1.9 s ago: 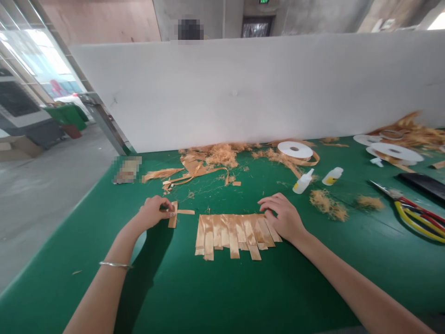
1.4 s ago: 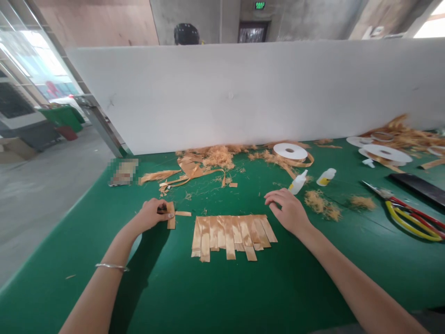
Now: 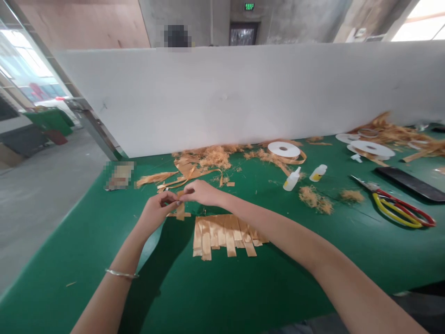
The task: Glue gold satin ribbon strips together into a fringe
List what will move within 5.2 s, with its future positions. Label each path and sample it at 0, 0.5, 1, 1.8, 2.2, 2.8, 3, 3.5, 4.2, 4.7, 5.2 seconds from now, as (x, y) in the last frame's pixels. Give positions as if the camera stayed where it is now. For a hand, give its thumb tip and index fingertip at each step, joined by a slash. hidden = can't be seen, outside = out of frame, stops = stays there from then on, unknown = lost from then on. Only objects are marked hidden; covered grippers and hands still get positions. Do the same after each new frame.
short gold satin ribbon strip: (181, 208) (236, 179) (264, 221) (259, 225) (258, 226) stops
left hand: (182, 202)/(178, 202) (164, 197)/(163, 201) (214, 210)/(208, 216) (261, 242)/(258, 235) (260, 240)/(259, 235) (261, 240)/(260, 235) (260, 238)/(262, 224) (255, 229)/(249, 220) (258, 231)/(251, 218) stops
right hand: (178, 199)/(186, 199) (234, 172)/(240, 169) (262, 205)/(263, 212) (255, 210)/(255, 212) (253, 209)/(256, 213) (257, 203)/(261, 202) (270, 203)/(271, 204) (265, 216)/(261, 219) (264, 217)/(256, 217) stops

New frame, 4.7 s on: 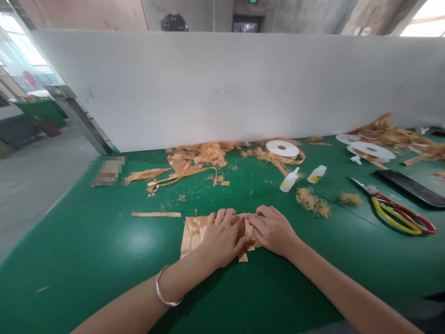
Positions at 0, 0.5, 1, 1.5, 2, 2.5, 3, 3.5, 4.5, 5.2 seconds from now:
long gold satin ribbon: (300, 160) (300, 160) (300, 160) (289, 158) (266, 134) (246, 149) (226, 165) (201, 181) (207, 182) (200, 184)
left hand: (250, 236)/(245, 218) (249, 235)/(244, 219) (248, 234)/(244, 218) (231, 202)/(230, 193) (259, 150)/(255, 137) (240, 144)/(238, 152) (202, 157)/(198, 164) (180, 192)/(186, 192) (163, 194)/(164, 184) (176, 180)/(177, 179)
right hand: (253, 223)/(246, 221) (254, 221)/(246, 220) (271, 196)/(275, 199) (287, 156)/(288, 154) (267, 141)/(267, 144) (252, 158)/(249, 158) (246, 175)/(233, 162) (221, 172)/(222, 173) (243, 155)/(242, 153) (227, 151)/(227, 150)

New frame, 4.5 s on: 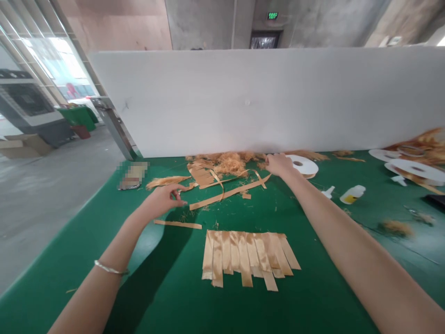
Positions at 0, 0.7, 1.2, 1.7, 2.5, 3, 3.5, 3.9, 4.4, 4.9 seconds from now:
short gold satin ribbon strip: hidden hidden hidden hidden hidden hidden hidden hidden (210, 171) (231, 179)
thin curled gold ribbon offcut: (220, 183) (226, 175) (220, 174) (220, 174) (220, 174) (220, 174) (215, 174) (213, 171) (220, 186) hidden
frayed gold ribbon bundle: (165, 181) (165, 181) (165, 181) (165, 181) (165, 181) (165, 181) (165, 181) (155, 200) (151, 209) (169, 201)
left hand: (187, 202)/(187, 191) (199, 188)/(200, 187) unknown
right hand: (267, 166)/(265, 163) (249, 161)/(249, 160) (245, 158)/(246, 155) (239, 155)/(241, 153) (219, 167)/(221, 165) (231, 157)/(229, 157) (218, 169)/(216, 169) (209, 175)/(208, 171) (217, 170)/(215, 181) (228, 195)/(224, 206)

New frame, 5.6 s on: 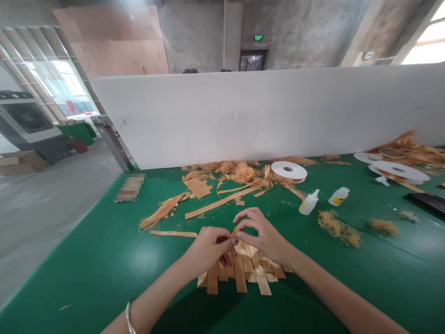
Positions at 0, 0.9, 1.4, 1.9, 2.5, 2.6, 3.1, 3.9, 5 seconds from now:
short gold satin ribbon strip: (230, 242) (234, 256) (234, 258) (234, 256) (235, 255) (234, 255) (241, 243) stops
left hand: (241, 238)/(235, 251) (241, 248)/(233, 266) (241, 246)/(233, 268) (240, 247)/(232, 268) (242, 249)/(233, 267) (242, 250)/(233, 268) (238, 245)/(230, 264) (238, 245)/(232, 261) (237, 243)/(232, 260)
right hand: (236, 232)/(239, 237) (242, 238)/(242, 242) (246, 231)/(245, 238) (240, 239)/(240, 246) (242, 233)/(244, 238) (240, 239)/(241, 243) (246, 226)/(248, 235) (253, 219)/(257, 234) (253, 221)/(250, 219)

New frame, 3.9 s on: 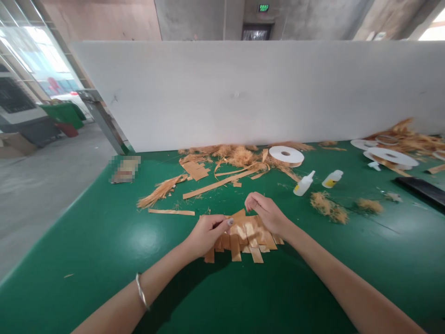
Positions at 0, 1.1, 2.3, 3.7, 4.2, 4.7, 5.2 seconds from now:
short gold satin ribbon strip: (236, 218) (236, 217) (235, 216) (281, 231) (278, 235) stops
left hand: (232, 220)/(226, 235) (231, 219)/(226, 234) (230, 218)/(226, 234) (290, 235)/(298, 243) (269, 236)/(263, 238) (268, 234)/(261, 222) (266, 234)/(260, 219)
right hand: (247, 196)/(251, 211) (248, 199)/(244, 197) (259, 190)/(258, 196) (272, 207)/(270, 211) (269, 212)/(268, 214) (266, 214)/(267, 216) (265, 214)/(268, 213)

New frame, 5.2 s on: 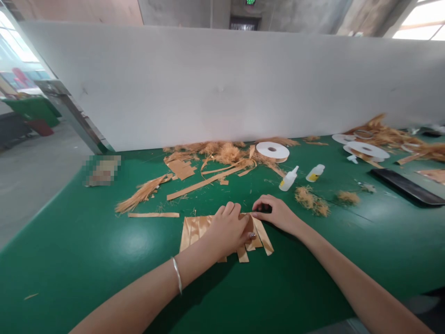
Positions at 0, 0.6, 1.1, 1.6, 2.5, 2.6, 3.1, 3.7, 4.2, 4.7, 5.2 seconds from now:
left hand: (252, 233)/(246, 219) (253, 232)/(246, 218) (253, 232)/(247, 217) (253, 232)/(248, 217) (254, 230)/(250, 215) (251, 228)/(248, 215) (252, 230)/(248, 219) (244, 236)/(241, 215) (204, 237)/(201, 211) (213, 239)/(211, 208) (211, 197)/(208, 182)
right hand: (251, 213)/(254, 212) (264, 223)/(260, 221) (262, 224)/(254, 216) (259, 224)/(253, 214) (261, 222)/(259, 222) (262, 221)/(261, 223) (260, 223)/(255, 221) (265, 217)/(262, 220) (268, 211)/(263, 215) (242, 216)/(234, 212) (214, 199)/(214, 186)

